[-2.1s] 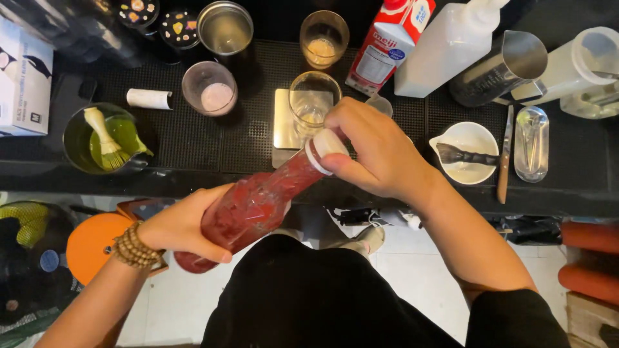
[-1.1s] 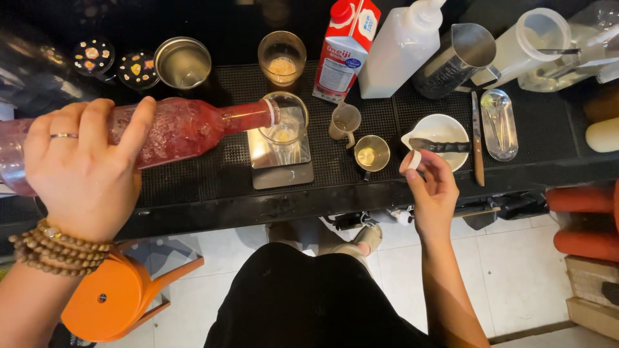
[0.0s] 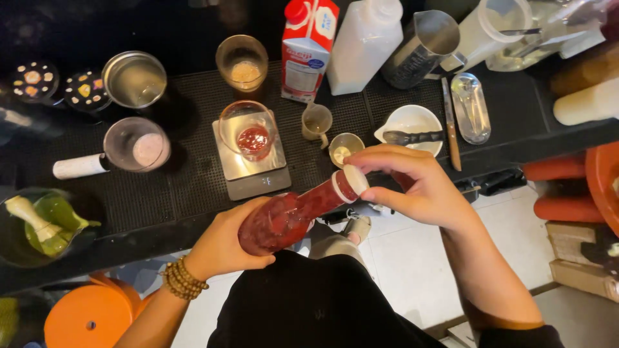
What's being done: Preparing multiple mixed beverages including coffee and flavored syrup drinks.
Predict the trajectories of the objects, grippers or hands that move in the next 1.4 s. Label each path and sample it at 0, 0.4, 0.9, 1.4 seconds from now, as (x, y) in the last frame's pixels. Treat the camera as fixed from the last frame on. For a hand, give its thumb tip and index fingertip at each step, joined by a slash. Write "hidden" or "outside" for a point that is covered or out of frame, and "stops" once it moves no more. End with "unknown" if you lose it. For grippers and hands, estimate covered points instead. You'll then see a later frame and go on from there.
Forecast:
bottle of red fruit puree: (288, 218) (388, 228) (594, 67) (593, 66)
white cap of the puree bottle: (355, 180) (577, 174) outside outside
left hand: (272, 258)/(271, 197) (371, 268)/(391, 224) (597, 109)/(579, 63) (552, 122)/(535, 91)
right hand: (365, 197)/(356, 165) (489, 205)/(480, 173) outside outside

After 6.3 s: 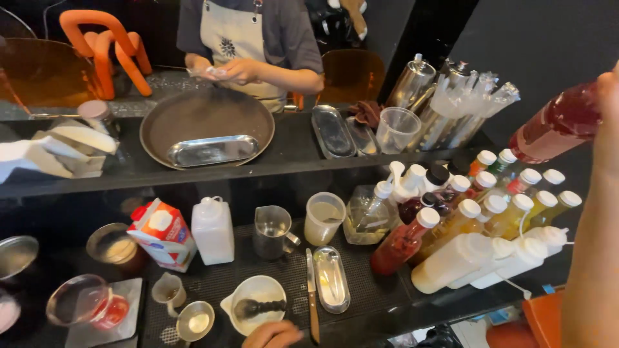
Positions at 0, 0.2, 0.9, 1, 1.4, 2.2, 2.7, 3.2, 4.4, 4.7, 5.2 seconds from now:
labelled dark red syrup bottle: (561, 124) (447, 200) outside outside outside outside outside outside outside outside outside
white cap of the syrup bottle: hidden (535, 125) outside outside outside outside (47, 331) outside outside outside outside
left hand: (295, 334)/(300, 326) (328, 325)/(316, 284) outside outside outside outside outside outside outside outside outside
right hand: (602, 104)/(597, 103) (493, 161)/(513, 141) outside outside outside outside outside/(42, 322) outside outside outside outside

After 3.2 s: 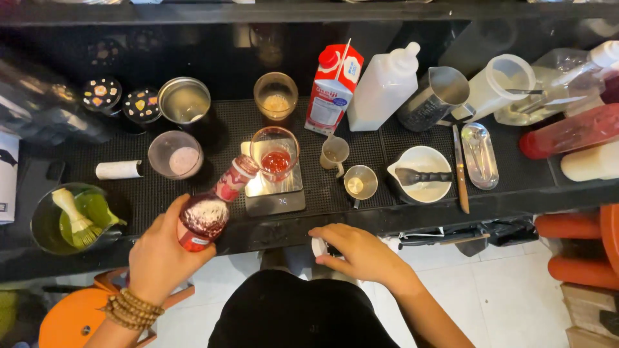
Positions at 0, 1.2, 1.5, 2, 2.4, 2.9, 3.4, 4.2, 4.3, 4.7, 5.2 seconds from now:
labelled dark red syrup bottle: (206, 215) (197, 211) (197, 205) (198, 203) (198, 203) (195, 198) (191, 195) (196, 200) (203, 206) (266, 224) (395, 270)
white cap of the syrup bottle: (319, 247) (314, 258) (318, 261) (317, 263) (318, 268) (319, 271) (324, 265) (326, 270) (317, 275) (337, 209) (523, 280)
left hand: (212, 247)/(186, 194) (204, 235)/(186, 180) (204, 232)/(184, 177) (203, 230)/(188, 172) (201, 230)/(187, 174) (199, 227)/(184, 170) (194, 225)/(177, 168) (202, 229)/(183, 172) (212, 236)/(190, 179) (279, 252)/(273, 201) (389, 303)/(410, 247)
right hand: (318, 262)/(312, 232) (314, 266)/(309, 245) (318, 269)/(315, 249) (316, 274)/(313, 254) (318, 277)/(314, 257) (318, 282)/(316, 263) (324, 276)/(321, 256) (326, 282)/(322, 261) (319, 286)/(314, 263) (349, 220)/(342, 201) (533, 296)/(526, 269)

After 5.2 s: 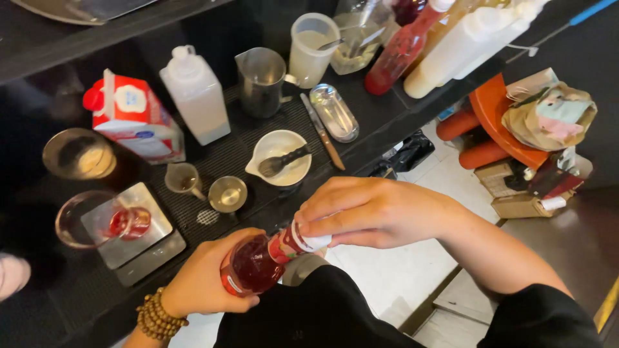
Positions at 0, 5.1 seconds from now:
small clear plastic measuring cup: (183, 179) outside
right hand: (331, 243)/(308, 226) outside

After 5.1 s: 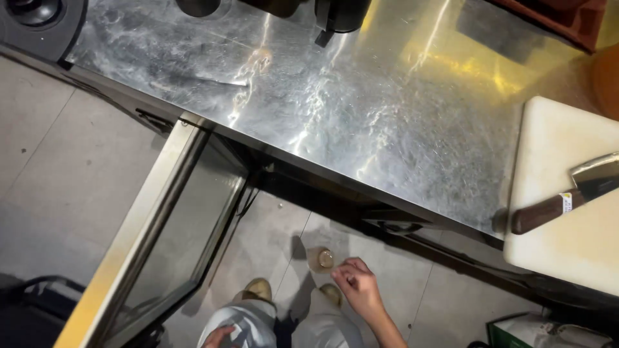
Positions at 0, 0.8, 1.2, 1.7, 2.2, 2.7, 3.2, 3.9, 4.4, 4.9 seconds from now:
small clear plastic measuring cup: (322, 259) (358, 159) (361, 155) (359, 148) (359, 146) (358, 149) (358, 148) (353, 142) stops
tea dispenser labelled NHAI: hidden (384, 118) (386, 114) (385, 108) (380, 110) (378, 109) stops
right hand: (333, 281)/(335, 281) (367, 158)/(364, 168) (372, 154)/(368, 164) (367, 150)/(364, 160) (367, 152)/(363, 160) (364, 153)/(361, 161) (365, 151)/(361, 157) (360, 150)/(355, 154) stops

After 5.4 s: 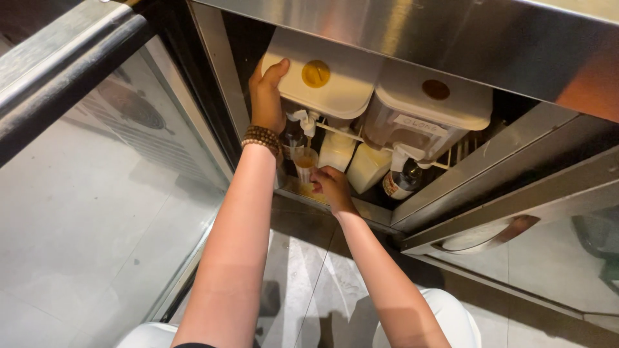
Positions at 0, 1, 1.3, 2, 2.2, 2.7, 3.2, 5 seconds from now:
small clear plastic measuring cup: (306, 164) (302, 165) (302, 165) (302, 163) (301, 162) (305, 159) (305, 157) outside
glass fridge door with steel frame: (108, 169) (108, 169) (108, 169) (108, 169) (108, 169) (108, 169) (108, 169) outside
tea dispenser labelled NHAI: (316, 90) (308, 92) (310, 96) (305, 92) (303, 92) (308, 87) (319, 84) hidden
left hand: (283, 63)/(286, 49) (277, 68)/(279, 52) (279, 74)/(280, 59) (274, 65)/(275, 51) (272, 66)/(274, 53) (279, 54)/(276, 50) (309, 105)/(304, 105) outside
right hand: (317, 170)/(313, 176) (312, 172)/(308, 176) (312, 175)/(308, 177) (311, 170)/(308, 173) (310, 170)/(306, 173) (315, 166)/(312, 171) (317, 161)/(312, 166) outside

